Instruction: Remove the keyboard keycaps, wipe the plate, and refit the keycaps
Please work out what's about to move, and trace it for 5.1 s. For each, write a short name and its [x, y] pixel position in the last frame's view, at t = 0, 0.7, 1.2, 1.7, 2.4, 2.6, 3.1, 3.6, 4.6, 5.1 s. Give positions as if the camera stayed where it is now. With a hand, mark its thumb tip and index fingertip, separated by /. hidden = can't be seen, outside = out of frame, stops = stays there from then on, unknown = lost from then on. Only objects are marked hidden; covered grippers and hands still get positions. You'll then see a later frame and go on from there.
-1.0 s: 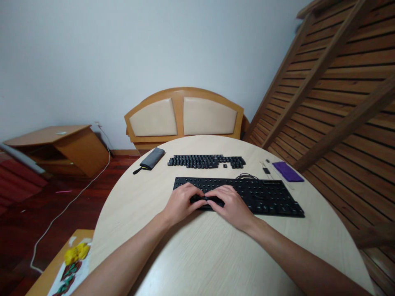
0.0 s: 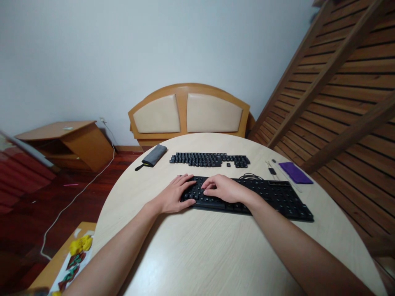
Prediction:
black keycap: [202, 190] [200, 197] [200, 197] [200, 195] [199, 199] hidden hidden hidden hidden hidden
black keycap: [191, 164] [191, 164] [191, 164] [191, 164] [191, 164] [191, 164] [191, 164] [190, 164] [207, 190] [206, 195]
right hand: [204, 193]/[201, 191] [203, 197]/[200, 197] [203, 197]/[200, 197] [204, 196]/[200, 195] [202, 195]/[200, 198] [201, 195]/[202, 199] [200, 194]/[199, 196] [192, 165]/[190, 162] [209, 192]/[207, 191] [210, 196]/[207, 195]

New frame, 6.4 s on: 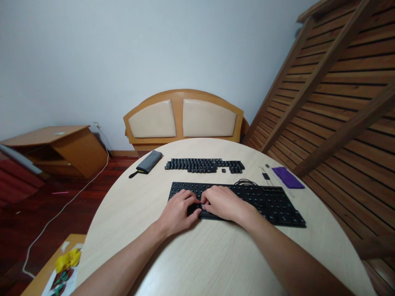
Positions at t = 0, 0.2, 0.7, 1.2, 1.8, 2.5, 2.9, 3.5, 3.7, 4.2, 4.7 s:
black keycap: [189, 171] [189, 171] [189, 171] [189, 171] [189, 171] [189, 171] [189, 171] [189, 170] [189, 169] [195, 181] [200, 201]
left hand: [199, 210]/[200, 206] [199, 209]/[200, 205] [198, 209]/[198, 206] [198, 208]/[198, 206] [197, 208]/[198, 207] [198, 208]/[199, 205] [196, 208]/[197, 205] [191, 205]/[191, 204] stops
right hand: [206, 204]/[203, 204] [206, 203]/[205, 204] [204, 203]/[205, 205] [203, 204]/[204, 205] [203, 202]/[202, 205] [205, 201]/[205, 204] [204, 203]/[201, 205] [190, 172]/[191, 169] [189, 171]/[190, 168] [196, 182]/[195, 181] [202, 202]/[202, 202]

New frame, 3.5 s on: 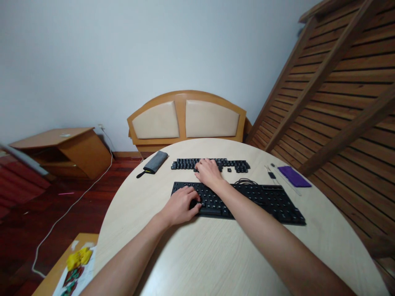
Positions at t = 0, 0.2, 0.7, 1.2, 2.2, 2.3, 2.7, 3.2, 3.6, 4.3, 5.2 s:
black keycap: [196, 170] [195, 170] [202, 181] [209, 200] [207, 203] [207, 203] hidden hidden hidden hidden hidden
black keycap: [200, 171] [200, 171] [200, 171] [200, 171] [200, 171] [200, 171] [200, 171] [200, 171] [200, 171] [200, 170] [213, 195]
right hand: [197, 172]/[197, 169] [195, 171]/[195, 168] [203, 182]/[202, 181] [211, 201]/[210, 202] [209, 203]/[209, 203] [209, 202]/[209, 202] [208, 201]/[209, 202] [208, 203]/[208, 201] [208, 203]/[208, 203] [201, 174]/[200, 170] [215, 197]/[212, 196]

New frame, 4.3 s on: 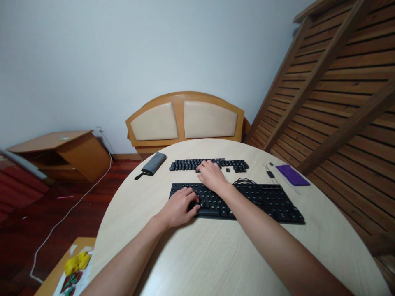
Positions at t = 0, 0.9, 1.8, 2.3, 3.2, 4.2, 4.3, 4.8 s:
black keycap: [198, 171] [211, 196] [210, 202] [211, 203] hidden hidden hidden [209, 205]
right hand: [199, 175]/[198, 171] [214, 198]/[211, 196] [213, 203]/[210, 203] [214, 204]/[212, 205] [212, 203]/[213, 203] [213, 201]/[212, 204] [213, 203]/[212, 204] [212, 204]/[213, 205]

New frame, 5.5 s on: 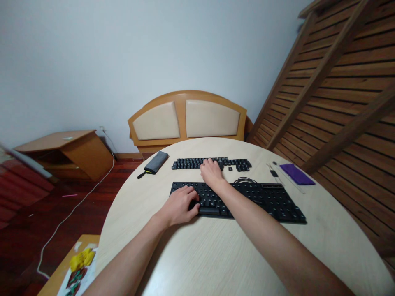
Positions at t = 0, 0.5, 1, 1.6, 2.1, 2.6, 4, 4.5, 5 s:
black keycap: [202, 170] [205, 174] [204, 177] [208, 194] [207, 193] [215, 199] [215, 204] [215, 204] hidden
left hand: [198, 205]/[197, 204] [201, 205]/[196, 204] [201, 205]/[196, 203] [206, 198]/[205, 194] [204, 197]/[202, 192] [211, 214]/[211, 204] stops
right hand: [203, 170]/[202, 169] [210, 173]/[205, 172] [207, 179]/[205, 176] [207, 198]/[207, 195] [209, 195]/[204, 192] [217, 201]/[215, 202] [218, 203]/[217, 203] stops

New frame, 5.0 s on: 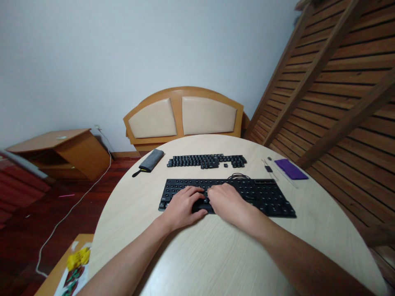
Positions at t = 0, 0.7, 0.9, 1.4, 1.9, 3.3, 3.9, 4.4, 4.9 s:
black keycap: [202, 167] [202, 167] [202, 167] [202, 167] [202, 166] [208, 199] [208, 200] hidden hidden
right hand: [211, 200]/[210, 199] [212, 199]/[211, 197] [212, 200]/[210, 198] [213, 199]/[211, 200] [204, 168]/[204, 165] [213, 200]/[209, 200] [212, 199]/[210, 199] [211, 198]/[212, 200] [210, 199]/[209, 198]

